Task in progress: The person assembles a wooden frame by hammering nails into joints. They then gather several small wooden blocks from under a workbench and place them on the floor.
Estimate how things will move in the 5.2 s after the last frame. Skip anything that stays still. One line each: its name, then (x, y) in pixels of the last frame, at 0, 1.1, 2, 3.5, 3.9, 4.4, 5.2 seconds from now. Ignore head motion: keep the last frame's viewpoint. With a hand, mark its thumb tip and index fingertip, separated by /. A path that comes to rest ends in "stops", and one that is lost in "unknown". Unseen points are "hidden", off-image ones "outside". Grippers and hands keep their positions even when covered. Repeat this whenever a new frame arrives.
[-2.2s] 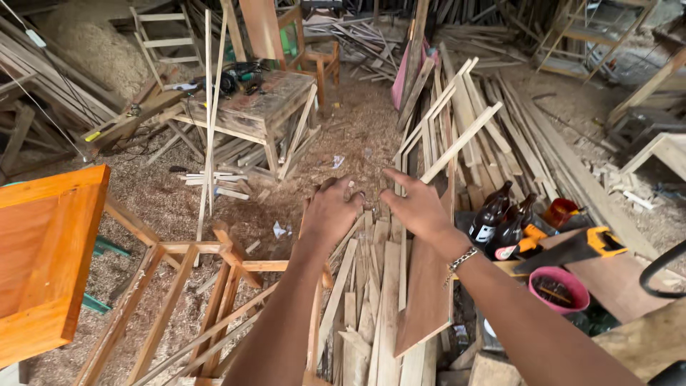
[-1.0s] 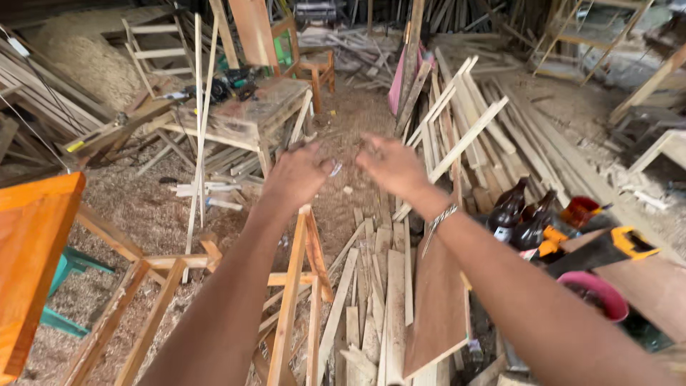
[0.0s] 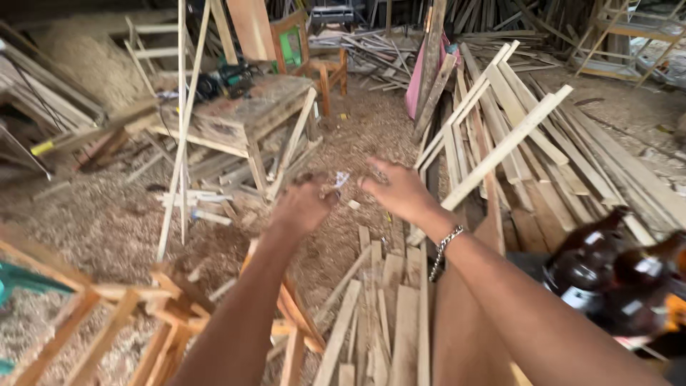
left hand: (340, 191)/(331, 167) (247, 97)/(233, 88) (175, 74)/(156, 69) (173, 105)/(166, 103) (195, 120)/(192, 118) (217, 158)/(218, 154) (255, 182)/(254, 176)
right hand: (319, 160)/(333, 127) (249, 99)/(247, 85) (177, 84)/(169, 74) (155, 84)/(153, 79) (186, 115)/(188, 105) (217, 161)/(219, 159) (257, 184)/(262, 182)

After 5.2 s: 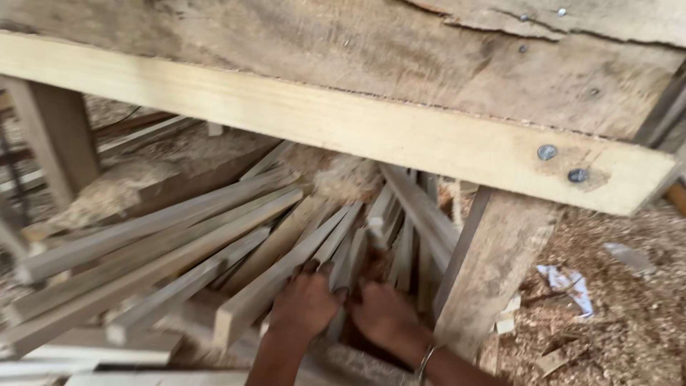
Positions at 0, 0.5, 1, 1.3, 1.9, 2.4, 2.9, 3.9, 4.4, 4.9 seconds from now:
short wooden board with a knot: (349, 268) (349, 268) (349, 268) (349, 268) (354, 263) (333, 266) (330, 287) (337, 239) (335, 253) (333, 256)
left hand: (344, 295)/(330, 268) (353, 267)/(345, 259) (370, 278)/(365, 283) (370, 292)/(366, 297) (351, 307)/(354, 283) (339, 271)/(331, 263) (340, 280)/(332, 273) (348, 250)/(338, 249) stops
right hand: (351, 304)/(361, 296) (376, 285)/(374, 280) (376, 302)/(389, 299) (374, 308)/(384, 304) (370, 295)/(376, 299) (368, 274)/(377, 278) (352, 257)/(370, 259) (373, 233)/(388, 239) (375, 235)/(396, 237) (370, 235)/(390, 224)

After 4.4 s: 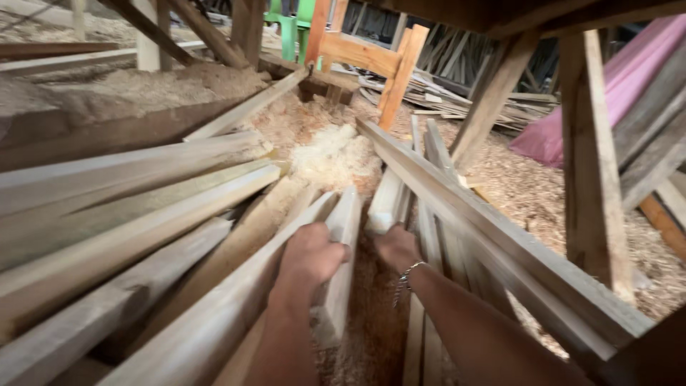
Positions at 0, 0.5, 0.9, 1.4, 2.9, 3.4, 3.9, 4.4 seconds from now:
stack of short wooden blocks: (388, 205) (389, 203) (388, 200) (387, 200) (387, 199) (383, 208) (378, 233) (376, 311)
short wooden board with a knot: (339, 263) (336, 268) (340, 268) (337, 263) (337, 265) (338, 261) (325, 277) (312, 303)
left hand: (344, 252)/(328, 245) (343, 252)/(325, 247) (347, 250)/(331, 243) (344, 250)/(326, 245) (345, 252)/(330, 245) (339, 252)/(325, 248) (332, 264)/(317, 256) (318, 286)/(291, 274)
right hand: (369, 232)/(392, 235) (365, 233)/(388, 219) (364, 237)/(376, 211) (383, 244)/(378, 208) (376, 205)/(414, 213) (361, 223)/(357, 229) (347, 253)/(351, 272) (352, 275)/(362, 284)

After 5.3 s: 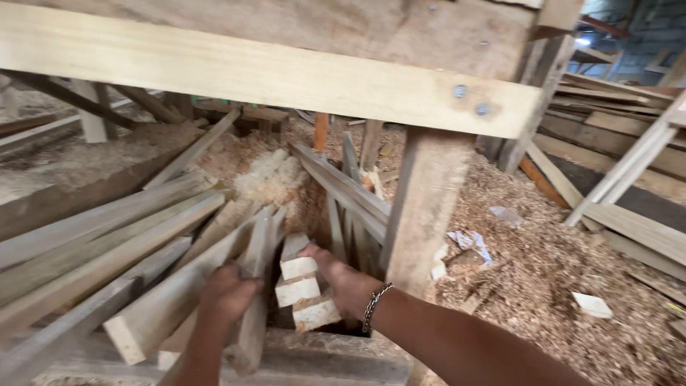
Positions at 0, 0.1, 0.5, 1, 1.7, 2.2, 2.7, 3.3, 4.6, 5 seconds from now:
stack of short wooden blocks: (303, 284) (304, 290) (312, 295) (322, 306) (330, 355) (333, 381) outside (329, 370) (440, 286) (434, 291)
short wooden board with a knot: (255, 287) (255, 287) (274, 289) (272, 309) (306, 254) (318, 284) (315, 290) (303, 349) outside outside
left hand: (267, 278)/(244, 272) (268, 277)/(242, 267) (296, 288)/(256, 260) (309, 283)/(299, 284) (338, 292)/(299, 260) (324, 279)/(288, 275) (327, 305)/(332, 321) (319, 349)/(307, 352) outside/(442, 324) (479, 375)/(424, 289)
right hand: (304, 249)/(295, 271) (308, 256)/(297, 279) (325, 270)/(307, 284) (336, 274)/(320, 295) (357, 327)/(332, 332) (362, 340)/(328, 363) (337, 321)/(324, 328) outside/(358, 377) outside/(453, 299) (448, 380)/(440, 309)

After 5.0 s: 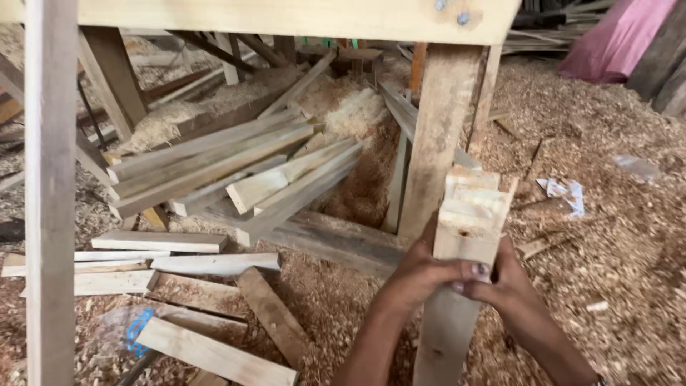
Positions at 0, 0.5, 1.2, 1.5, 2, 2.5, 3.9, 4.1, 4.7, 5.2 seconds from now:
stack of short wooden blocks: (472, 209) (514, 204) (519, 254) (529, 259) (535, 248) (544, 227) (495, 211) stops
short wooden board with a knot: (452, 300) (501, 298) (486, 278) (481, 280) (483, 269) (465, 245) stops
left hand: (483, 272)/(458, 205) (539, 245)/(514, 192) (528, 182)/(522, 155) (496, 179)/(509, 152) (505, 176)/(509, 153) (503, 161)/(493, 155) (498, 138)/(485, 128) (493, 138)/(485, 134) (494, 170)/(521, 150) (475, 177)/(478, 184)
right hand: (468, 283)/(483, 232) (531, 266)/(525, 238) (475, 232)/(494, 179) (478, 235)/(512, 172) (500, 209)/(525, 152) (520, 168)/(513, 134) (497, 140)/(482, 123) (493, 136)/(481, 121) (503, 159)/(483, 128) (483, 188)/(486, 153)

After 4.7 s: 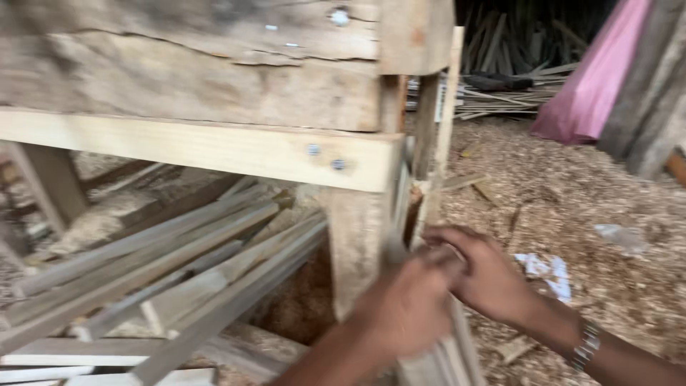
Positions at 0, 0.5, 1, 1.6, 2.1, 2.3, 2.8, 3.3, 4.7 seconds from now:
short wooden board with a knot: (415, 371) (415, 371) (415, 371) outside outside outside outside (414, 378) outside
left hand: (429, 293)/(457, 268) (407, 302)/(415, 306) (366, 376)/(366, 353) outside outside outside/(360, 382) (419, 340)/(434, 307) (438, 380)/(427, 343) unknown
right hand: (445, 269)/(423, 233) (421, 311)/(421, 269) (395, 381)/(392, 344) outside (407, 383)/(400, 377) (446, 344)/(439, 338) (444, 311)/(453, 285) (436, 330)/(454, 278) unknown

